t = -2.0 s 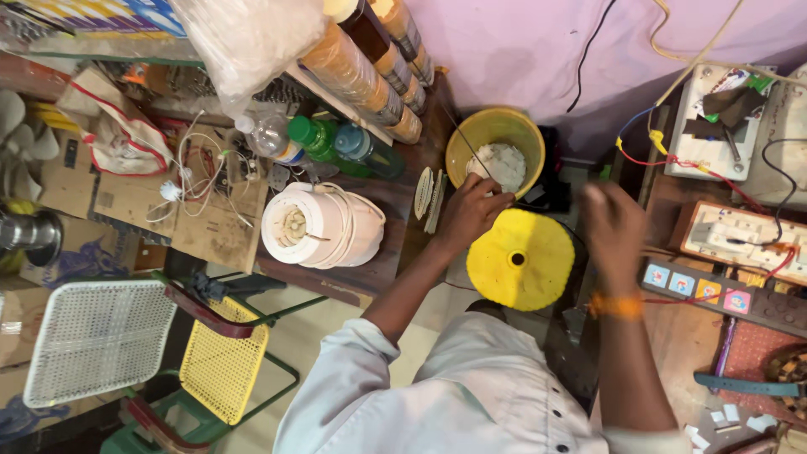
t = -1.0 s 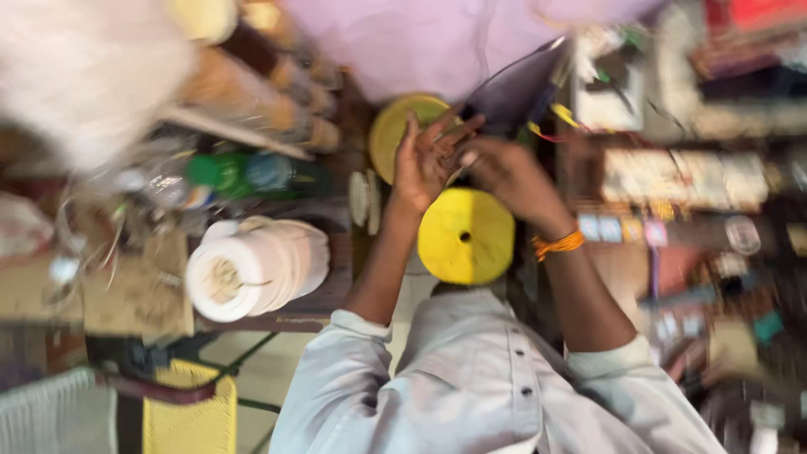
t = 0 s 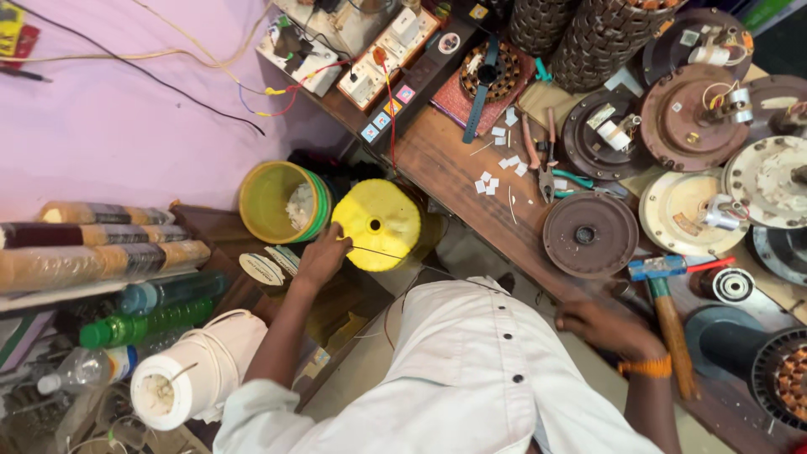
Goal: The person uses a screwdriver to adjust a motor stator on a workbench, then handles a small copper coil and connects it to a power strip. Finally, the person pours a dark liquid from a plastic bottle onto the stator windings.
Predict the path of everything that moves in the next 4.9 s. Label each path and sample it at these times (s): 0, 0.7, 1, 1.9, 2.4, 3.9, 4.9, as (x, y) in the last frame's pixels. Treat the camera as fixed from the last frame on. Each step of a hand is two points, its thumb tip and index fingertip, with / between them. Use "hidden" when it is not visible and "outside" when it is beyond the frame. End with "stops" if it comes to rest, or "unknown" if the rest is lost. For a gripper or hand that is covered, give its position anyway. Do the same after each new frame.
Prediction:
thin black charging cable: (410, 262) (451, 117) (454, 116) (454, 112) (451, 134) (451, 134) (453, 101)
smartwatch with blue strap: (487, 76) (487, 76) (487, 76) (487, 76) (487, 76) (510, 90) (509, 91)
left hand: (351, 250)/(349, 246) outside (406, 7)/outside (400, 15)/(411, 4) unknown
right hand: (563, 325)/(564, 325) (569, 276)/(570, 267) (576, 281)/(578, 276) (614, 283)/(612, 285) (588, 274)/(588, 275) (536, 92)/(529, 86) (535, 116)/(533, 102)

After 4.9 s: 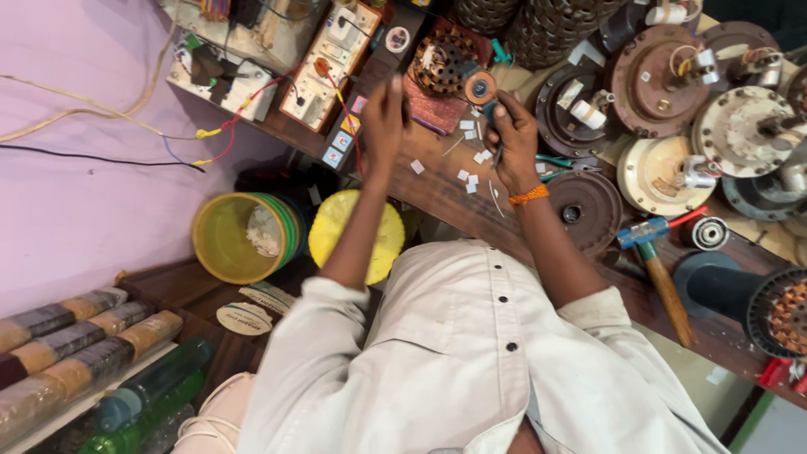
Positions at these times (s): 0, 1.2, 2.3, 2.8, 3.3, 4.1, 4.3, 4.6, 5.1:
thin black charging cable: (406, 95) (451, 129) (452, 146) (457, 141) (463, 137) (457, 159) (450, 146) (423, 122) (458, 161)
smartwatch with blue strap: (479, 88) (462, 177) (461, 192) (468, 183) (458, 175) (412, 193) (418, 175) stops
left hand: (400, 77)/(402, 97) (451, 174)/(445, 160) (444, 190)/(442, 180) (449, 175)/(455, 154) (472, 185)/(462, 140) (430, 156)/(433, 160) (449, 139)/(447, 129) (452, 139)/(453, 134) (444, 134)/(447, 130)
right hand: (495, 97)/(488, 81) (483, 195)/(476, 181) (486, 189)/(479, 181) (496, 178)/(490, 172) (497, 171)/(486, 171) (480, 126)/(475, 128) (475, 134)/(471, 135) (472, 140)/(468, 140) (466, 142)/(463, 146)

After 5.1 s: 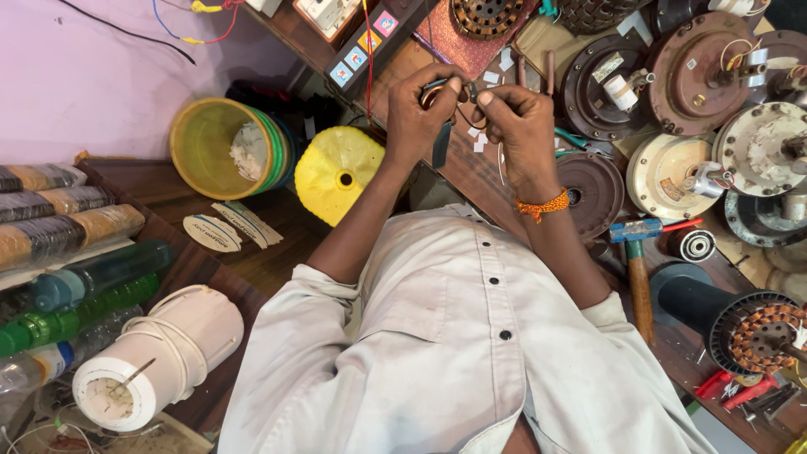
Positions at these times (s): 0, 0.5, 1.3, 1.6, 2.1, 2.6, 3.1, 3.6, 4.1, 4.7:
thin black charging cable: (469, 116) (451, 50) (442, 57) (412, 65) (430, 60) (452, 53) (442, 51) (453, 49) (470, 55) (453, 57)
smartwatch with blue strap: (434, 96) (433, 98) (413, 105) (409, 106) (477, 118) (459, 128) (458, 129) (460, 131) (453, 125) (457, 110)
left hand: (462, 82)/(466, 79) (457, 89)/(456, 94) (407, 88)/(407, 82) (406, 89)/(404, 95) (454, 134)/(436, 65) (462, 115)/(449, 74) (447, 119)/(432, 66) (447, 119)/(431, 55) (448, 121)/(441, 85) (447, 106)/(432, 66)
right hand: (482, 98)/(478, 102) (468, 110)/(467, 103) (418, 105)/(420, 98) (416, 96)/(418, 89) (489, 101)/(491, 90) (473, 108)/(480, 97) (469, 109)/(473, 102) (474, 109)/(479, 103) (467, 112)/(476, 104) (456, 144)/(478, 100)

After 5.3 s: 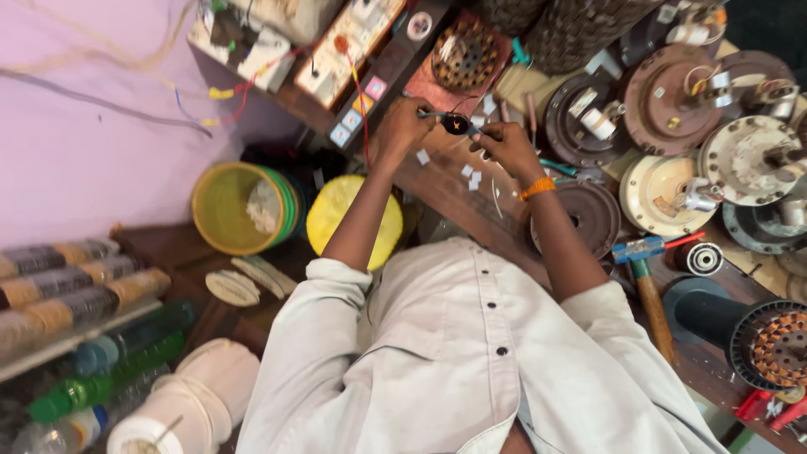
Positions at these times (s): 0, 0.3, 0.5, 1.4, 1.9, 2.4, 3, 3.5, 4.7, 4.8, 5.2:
smartwatch with blue strap: (455, 124) (472, 46) (464, 44) (532, 118) stops
white bottle cap: hidden hidden hidden hidden hidden hidden outside outside outside (676, 221) (512, 244)
left hand: (441, 117)/(433, 106) (458, 42)/(456, 27) (441, 16)/outside (627, 274)/(648, 248) (671, 265)/(689, 257) (632, 238)/(642, 233) (647, 277)/(670, 271) outside (794, 299)/outside (660, 223)/(659, 193) (520, 245)/(511, 227)
right hand: (468, 131)/(468, 132) (464, 74)/(461, 82) (465, 114)/(464, 107) (628, 408)/(627, 399) (626, 387)/(620, 377) outside outside (744, 406)/outside (783, 376)/outside (793, 405)/outside (773, 442)/outside

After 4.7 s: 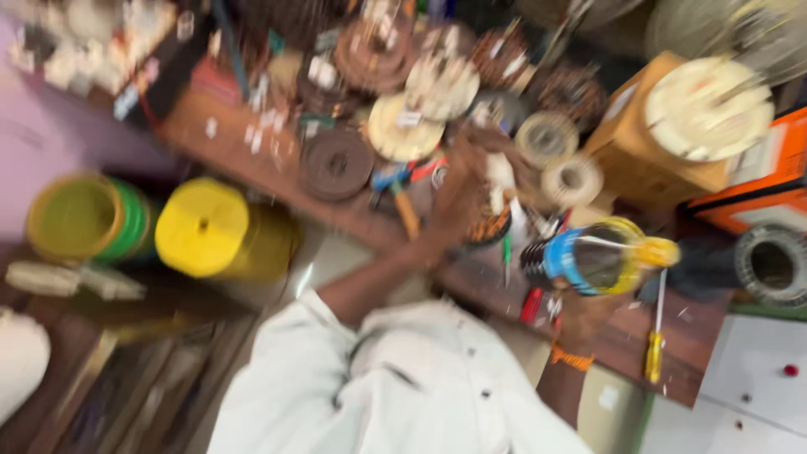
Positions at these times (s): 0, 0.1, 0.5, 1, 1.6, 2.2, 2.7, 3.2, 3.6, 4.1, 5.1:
plastic bottle of dark liquid with blue label: (590, 259) (609, 282) (606, 321) (591, 320) (577, 333) (591, 344) (574, 335) (583, 337) (589, 334) (605, 325) (577, 341)
white bottle cap: (499, 172) (417, 144) (364, 230) (364, 219) (358, 211) stops
copper-wound motor stator with white leads: (485, 212) (485, 212) (485, 212) (485, 212) (479, 213) (466, 214) (464, 217) (464, 212) (468, 214) (485, 208) (451, 202)
left hand: (489, 173)/(494, 140) (414, 153)/(401, 126) (374, 232)/(359, 214) (387, 233)/(382, 219) (491, 225)/(487, 202) (444, 161)/(455, 145) (464, 201)/(465, 178) (461, 197)/(446, 159) (448, 214)/(463, 175) (497, 212)/(489, 194) (466, 240)/(461, 224)
right hand: (557, 272)/(646, 247) (577, 300)/(656, 275) (593, 354)/(643, 322) (581, 354)/(625, 323) (559, 364)/(629, 339) (569, 365)/(633, 355) (551, 353)/(611, 341) (562, 354)/(618, 354) (571, 350)/(624, 348) (593, 341)/(640, 328) (551, 356)/(609, 359)

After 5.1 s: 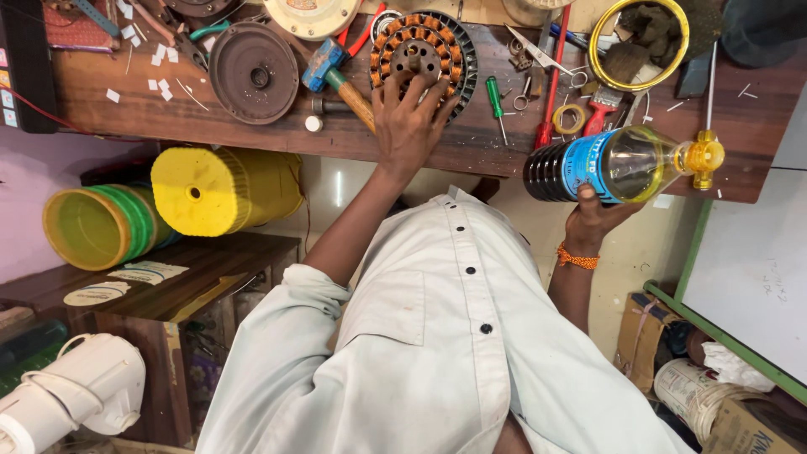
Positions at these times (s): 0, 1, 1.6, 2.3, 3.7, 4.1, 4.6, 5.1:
plastic bottle of dark liquid with blue label: (610, 168) (609, 155) (623, 138) (634, 170) (601, 192) (600, 196) (628, 195) (644, 134)
left hand: (455, 100)/(443, 82) (442, 82)/(428, 66) (425, 72)/(420, 70) (424, 73)/(448, 37) (419, 75)/(449, 66) (422, 81)/(447, 65) (428, 42)/(435, 26) (400, 108)/(401, 105)
right hand: (586, 189)/(656, 168) (589, 180)/(643, 134) (603, 162)/(662, 125) (609, 200)/(682, 162) (574, 212)/(640, 194) (571, 212)/(643, 198) (600, 216)/(665, 198) (602, 172)/(711, 104)

